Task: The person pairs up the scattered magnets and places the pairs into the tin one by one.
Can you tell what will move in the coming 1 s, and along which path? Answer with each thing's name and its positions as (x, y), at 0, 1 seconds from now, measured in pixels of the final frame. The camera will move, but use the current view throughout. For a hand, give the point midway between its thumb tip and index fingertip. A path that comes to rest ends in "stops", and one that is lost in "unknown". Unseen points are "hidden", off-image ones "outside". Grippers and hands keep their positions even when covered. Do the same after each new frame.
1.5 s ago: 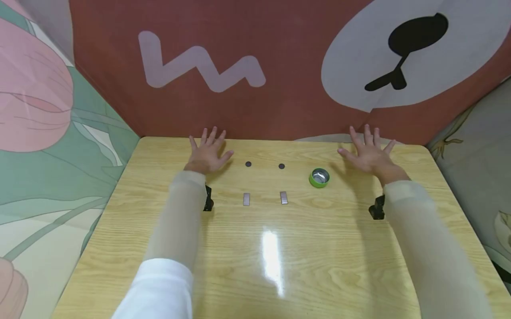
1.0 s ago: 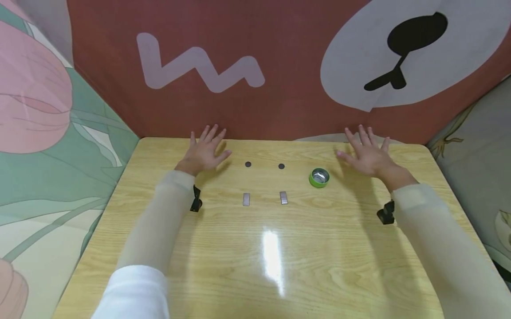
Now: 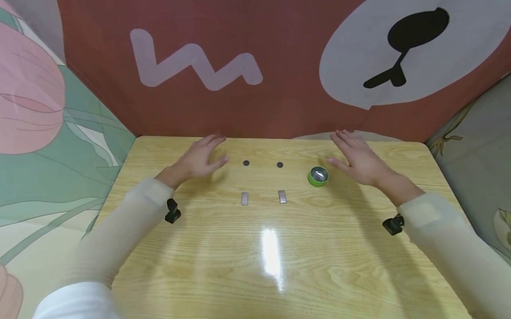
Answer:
left hand: (228, 147) (243, 176)
right hand: (333, 147) (309, 169)

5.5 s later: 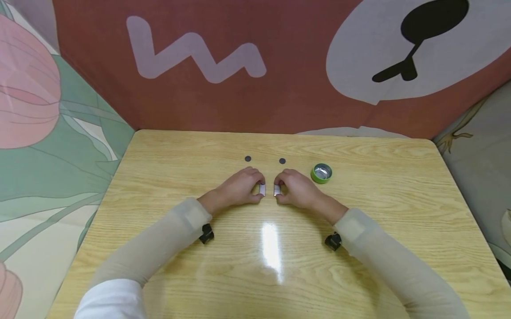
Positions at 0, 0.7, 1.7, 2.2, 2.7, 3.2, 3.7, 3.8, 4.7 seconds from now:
right hand: (278, 192) (275, 191) (275, 190) (275, 190) (275, 189) (276, 189) (288, 176) (291, 175) (313, 163)

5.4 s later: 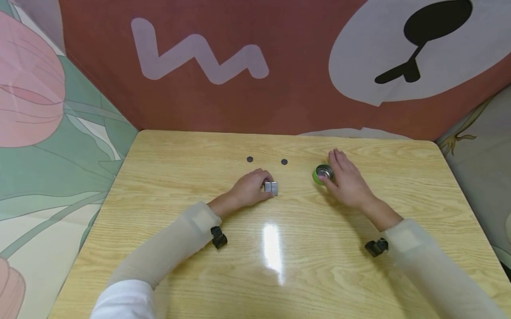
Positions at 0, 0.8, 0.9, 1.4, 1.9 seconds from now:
left hand: (275, 189) (276, 188) (276, 188) (274, 183) (278, 179)

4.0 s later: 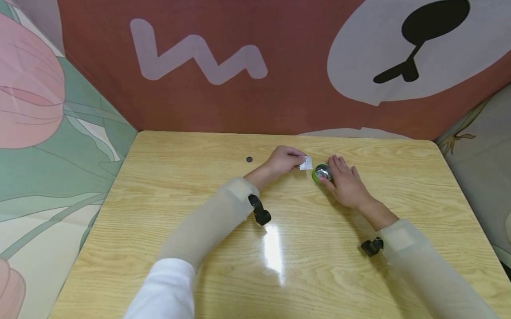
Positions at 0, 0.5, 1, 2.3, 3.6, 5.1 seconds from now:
silver rectangular magnet: (303, 164) (311, 164) (317, 167) (320, 171) stops
silver rectangular magnet: (309, 163) (317, 163) (323, 165) (325, 170) (327, 172) (325, 175)
left hand: (309, 158) (317, 159) (323, 160) (325, 165) (319, 169) (325, 154)

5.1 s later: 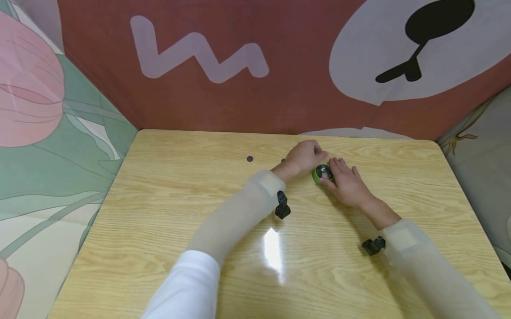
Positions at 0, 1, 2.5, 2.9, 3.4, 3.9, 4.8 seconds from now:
left hand: (326, 154) (309, 149) (264, 150) (253, 151) (251, 155) (252, 159) (252, 161)

